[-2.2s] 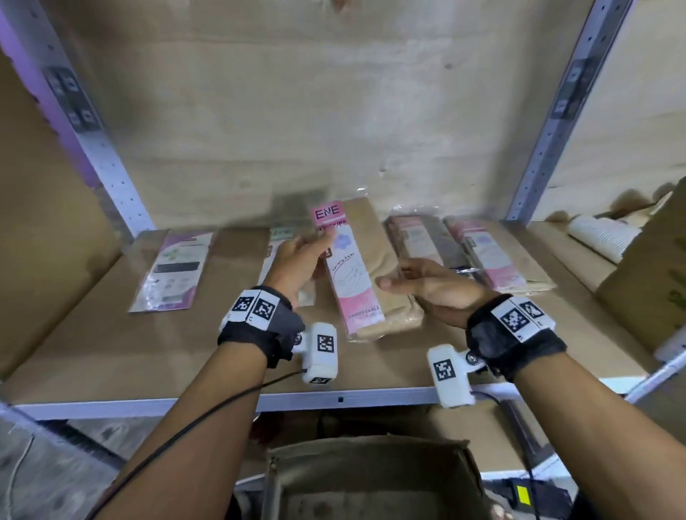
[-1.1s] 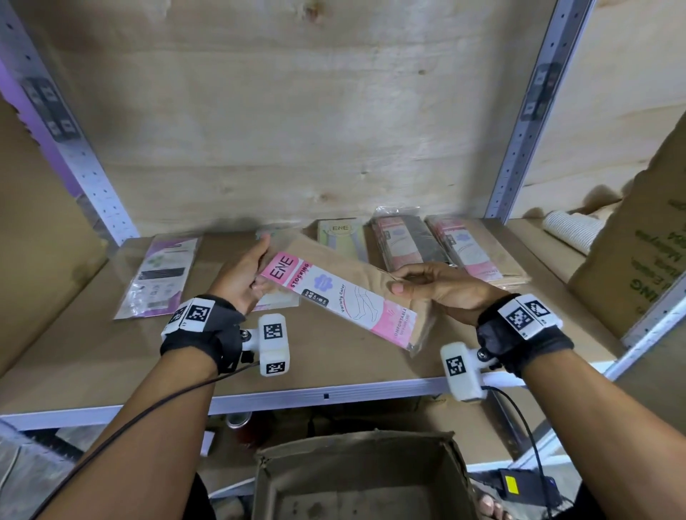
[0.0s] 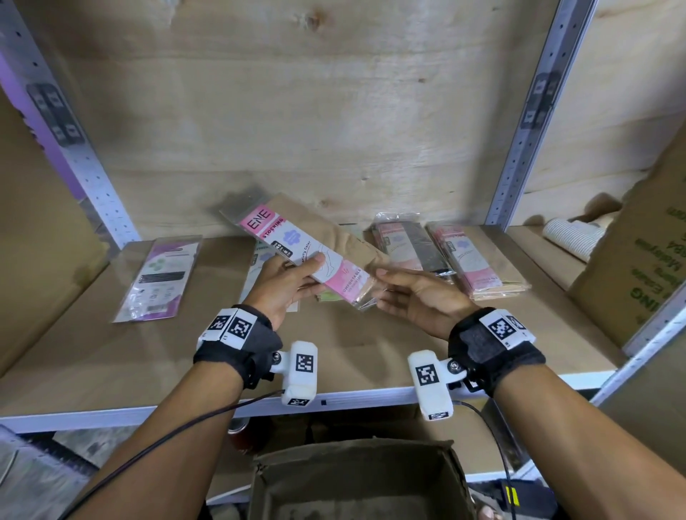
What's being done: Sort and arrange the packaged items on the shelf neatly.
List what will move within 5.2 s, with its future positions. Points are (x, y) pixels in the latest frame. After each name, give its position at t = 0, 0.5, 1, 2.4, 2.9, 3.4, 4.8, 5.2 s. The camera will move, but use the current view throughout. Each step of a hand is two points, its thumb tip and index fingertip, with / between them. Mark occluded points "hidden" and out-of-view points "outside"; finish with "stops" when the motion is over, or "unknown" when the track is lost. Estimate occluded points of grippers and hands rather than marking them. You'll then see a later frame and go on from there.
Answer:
beige stocking packet with pink label: (315, 249) (313, 251) (300, 247) (313, 247) (322, 251) (334, 250) (477, 224) (473, 251)
left hand: (321, 255)/(318, 253) (346, 267)/(340, 256) (340, 271)/(329, 254) (347, 282)/(339, 261) (353, 289)/(353, 276) (358, 291)/(362, 269) (480, 257)/(472, 249) unknown
right hand: (376, 276)/(371, 271) (359, 274)/(348, 269) (369, 277)/(375, 267) (372, 282)/(373, 275) (379, 265)/(381, 272) (407, 268)/(394, 293) (508, 247)/(513, 242) (517, 269)/(515, 261)

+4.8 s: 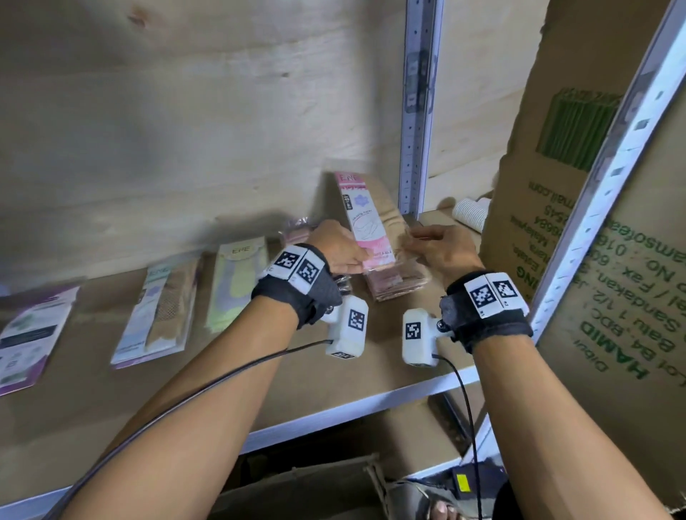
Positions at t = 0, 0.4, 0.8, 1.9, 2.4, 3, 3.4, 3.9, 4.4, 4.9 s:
beige stocking packet with pink label: (373, 220) (380, 247) stops
stocking packet with purple and white label: (30, 339) (30, 339) (30, 339) (30, 339) (61, 338) (61, 315) (194, 312) (229, 322) (238, 318) (234, 318)
right hand: (401, 241)/(406, 235) (418, 260)/(418, 252) (418, 260)/(417, 254) (93, 328)/(85, 332) (30, 360)/(41, 358) (71, 357)/(60, 335) (177, 319)/(193, 303) (235, 320)/(226, 302) (252, 314)/(245, 295) (243, 318)/(239, 302)

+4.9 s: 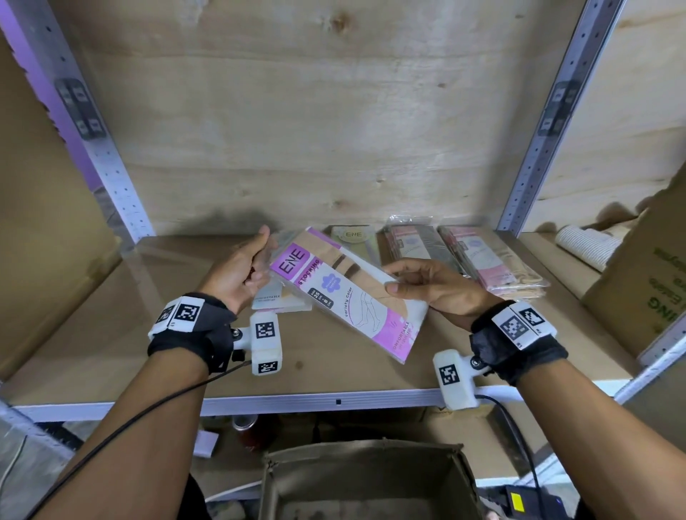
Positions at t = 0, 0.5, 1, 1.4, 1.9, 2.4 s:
stocking packet with purple and white label: (347, 293) (299, 249) (278, 252) (279, 266) stops
left hand: (264, 227)/(274, 249) (288, 278)/(287, 271) (265, 286)/(261, 279) (266, 294)/(261, 289) (269, 291)/(262, 291) (262, 283)/(257, 287)
right hand: (388, 291)/(379, 277) (319, 259)/(329, 249) (301, 270)/(311, 263) (293, 284)/(310, 269) (299, 285)/(311, 272) (297, 285)/(313, 266)

